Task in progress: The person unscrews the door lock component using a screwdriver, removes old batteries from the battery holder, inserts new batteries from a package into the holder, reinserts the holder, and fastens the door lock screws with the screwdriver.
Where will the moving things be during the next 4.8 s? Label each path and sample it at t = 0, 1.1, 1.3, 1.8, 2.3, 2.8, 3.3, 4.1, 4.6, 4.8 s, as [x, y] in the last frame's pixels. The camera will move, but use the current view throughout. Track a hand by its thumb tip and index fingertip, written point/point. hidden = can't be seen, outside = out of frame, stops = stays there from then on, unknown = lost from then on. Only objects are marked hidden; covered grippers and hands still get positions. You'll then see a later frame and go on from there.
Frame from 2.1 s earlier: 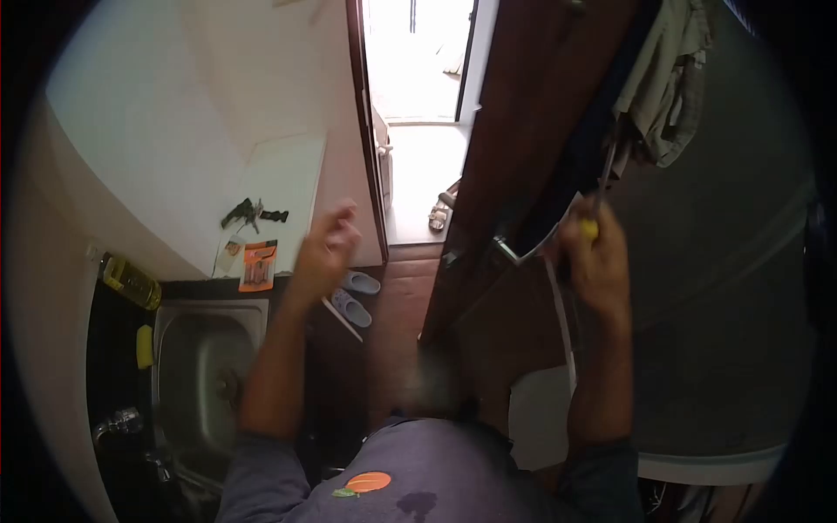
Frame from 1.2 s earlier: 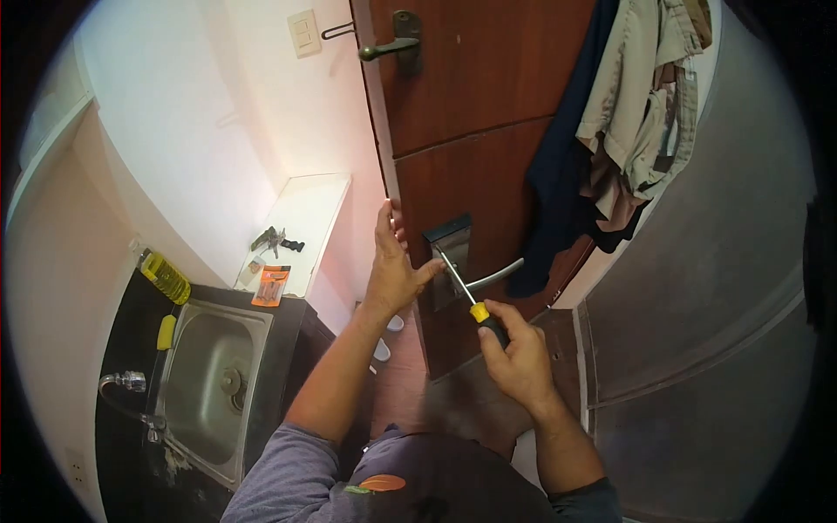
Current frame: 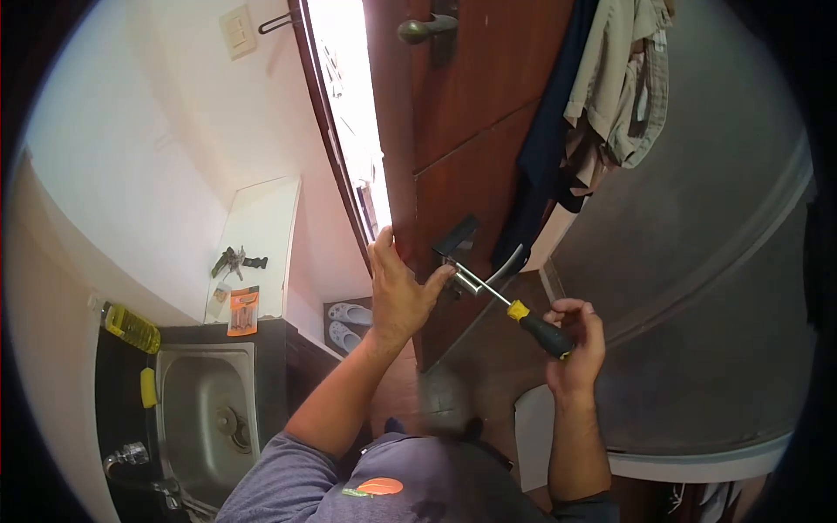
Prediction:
yellow and black screwdriver: [518, 311] [520, 321] [522, 318] [531, 316] [523, 317] [528, 316] [530, 322] stops
left hand: [446, 269]/[386, 227] [494, 294]/[511, 276] [476, 286]/[493, 281] [483, 290]/[497, 276] [480, 289]/[496, 281] [473, 284]/[489, 277] [485, 279]/[499, 277] [485, 287]/[502, 281] [479, 287]/[496, 284] [481, 282]/[498, 273]
right hand: [594, 304]/[560, 302] [558, 359]/[552, 356] [546, 363]/[564, 349] [575, 361]/[567, 335] [564, 368]/[568, 330] [569, 360]/[576, 320] [549, 367]/[561, 350] [557, 361]/[571, 342] [553, 370]/[573, 335] [550, 369]/[574, 338]

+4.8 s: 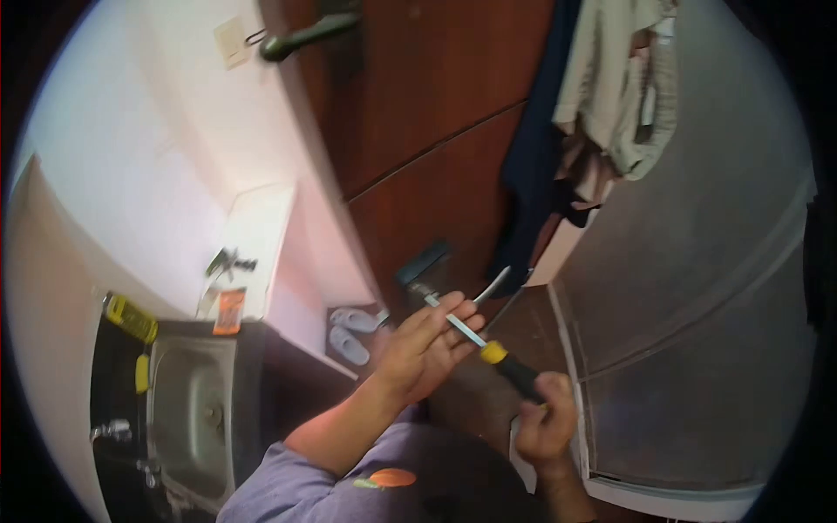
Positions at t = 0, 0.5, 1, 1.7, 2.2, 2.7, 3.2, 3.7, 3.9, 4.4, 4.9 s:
yellow and black screwdriver: [493, 353] [488, 360] [488, 357] [493, 353] [505, 356] [520, 312] [525, 305] [517, 312] [512, 319] [520, 309] [521, 308]
left hand: [435, 307]/[458, 298] [403, 286]/[431, 286] [405, 287]/[424, 290] [406, 286]/[422, 289] [409, 288]/[425, 288] [409, 290]/[424, 288] [407, 287]/[424, 279] [413, 289]/[438, 287] [407, 288]/[427, 286] [403, 294]/[426, 282] [404, 287]/[426, 286]
right hand: [510, 409]/[538, 379] [492, 419]/[533, 383] [506, 408]/[529, 376] [525, 405]/[548, 374] [543, 404]/[549, 366] [566, 353]/[568, 329] [580, 338]/[573, 316] [587, 336]/[547, 328] [545, 362]/[551, 330] [565, 349]/[569, 329] [563, 348]/[569, 320]

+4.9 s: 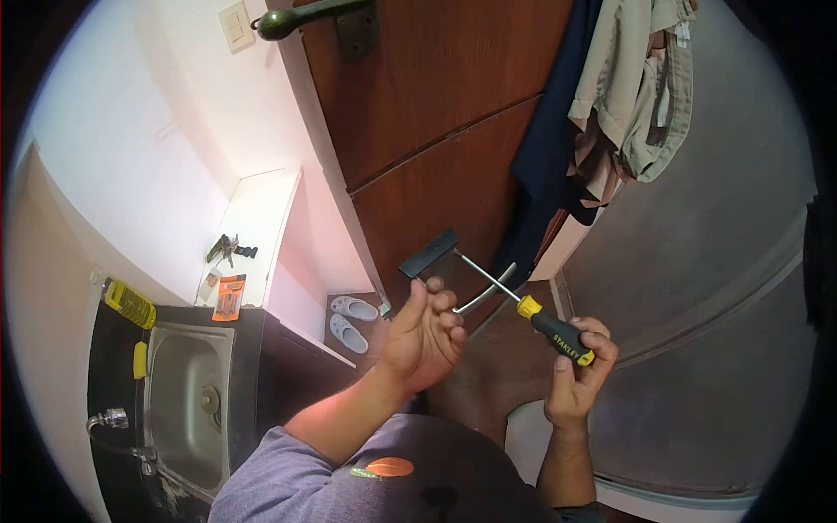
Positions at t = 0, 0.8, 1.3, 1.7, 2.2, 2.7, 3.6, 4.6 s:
long metal screw: [421, 281] [435, 365] hidden hidden hidden hidden hidden hidden
left hand: [409, 280]/[431, 281] [409, 366]/[419, 360] [297, 310]/[296, 309] [525, 309]/[534, 314] [519, 311]/[533, 296] [494, 289]/[510, 283] [494, 285]/[510, 280] [488, 291]/[508, 290]
right hand: [569, 351]/[576, 322] [595, 339]/[583, 313] [579, 361]/[592, 323] [557, 376]/[585, 336] [566, 374]/[574, 347] [557, 365]/[560, 345] [545, 370]/[556, 344] [559, 378]/[583, 347]

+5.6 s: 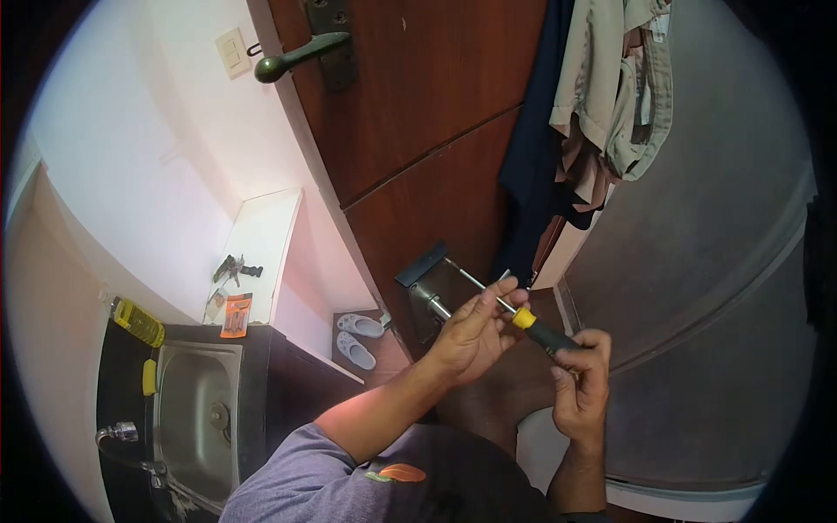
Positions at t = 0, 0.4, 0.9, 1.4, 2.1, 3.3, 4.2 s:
yellow and black screwdriver: [524, 319] [524, 320] [523, 322] [531, 323] [623, 318] [580, 376] [215, 325]
long metal screw: [449, 261] [449, 261] [449, 261] [453, 265] [449, 265] [371, 371] hidden
left hand: [490, 289]/[504, 288] [491, 291]/[510, 286] [485, 292]/[511, 272] [445, 258]/[457, 261] [454, 264]/[467, 256] [352, 375]/[357, 369] [227, 350]/[212, 318]
right hand: [551, 373]/[566, 345] [563, 361]/[566, 340] [556, 377]/[571, 340] [563, 370]/[584, 336] [654, 360]/[646, 338] [628, 393]/[624, 373] [400, 307]/[440, 268]

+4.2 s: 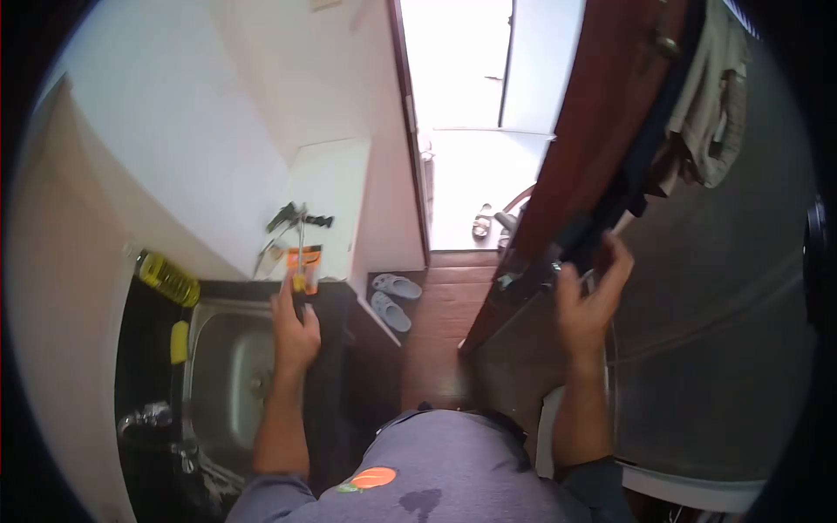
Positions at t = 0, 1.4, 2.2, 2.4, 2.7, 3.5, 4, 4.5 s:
yellow and black screwdriver: [298, 281] [295, 261] stops
black battery holder: [570, 238] [589, 239] [566, 302] [566, 308] [567, 302] [565, 300] [574, 295] [553, 295]
orange AA battery: hidden hidden [579, 298] [582, 300] [583, 296] [618, 293] [639, 290] hidden
left hand: [305, 311]/[289, 273] [505, 262]/[520, 242] [545, 296]/[567, 279] [556, 302]/[573, 280] [560, 302]/[566, 274] [567, 299]/[564, 265] [558, 284]/[577, 261] [551, 293]/[561, 266]
right hand: [564, 268]/[607, 235] [571, 278]/[599, 192] [593, 299]/[597, 287] [586, 295]/[595, 288] [593, 291]/[600, 289] [581, 286]/[588, 277] [644, 255]/[638, 256] [567, 308]/[575, 305]

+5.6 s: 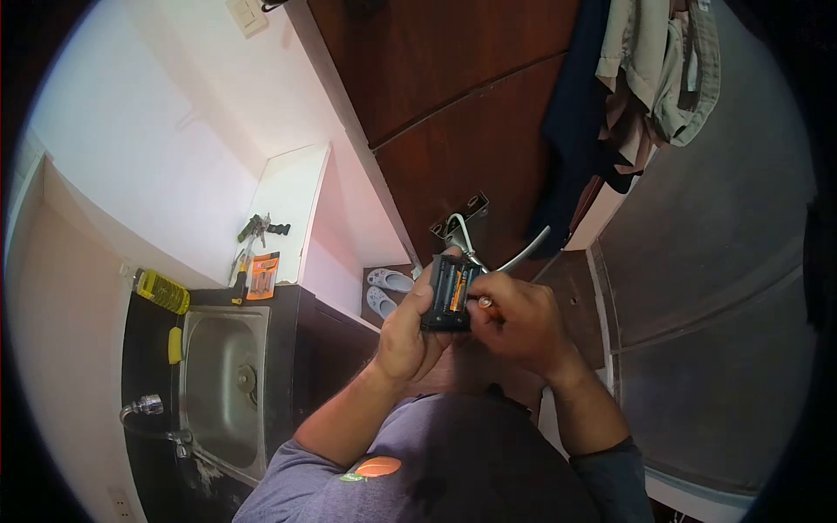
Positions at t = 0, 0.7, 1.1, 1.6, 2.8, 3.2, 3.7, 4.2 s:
black battery holder: [450, 295] [451, 293] [455, 303] [460, 302] [472, 287] [475, 289] [456, 274] [456, 274]
orange AA battery: [458, 292] [458, 289] [464, 295] [468, 294] [523, 268] [575, 288] hidden hidden
left hand: [424, 284]/[454, 251] [434, 290]/[452, 254] [430, 298]/[459, 259] [447, 303]/[458, 259] [443, 280]/[473, 244] [423, 285]/[470, 266] [414, 341]/[432, 336] [248, 248]/[248, 246]
right hand: [477, 297]/[486, 289] [467, 307]/[479, 302] [484, 311]/[495, 304] [479, 320]/[479, 307] [545, 271]/[535, 263] [584, 268]/[568, 280] [417, 356]/[415, 345] [390, 350]/[389, 333]

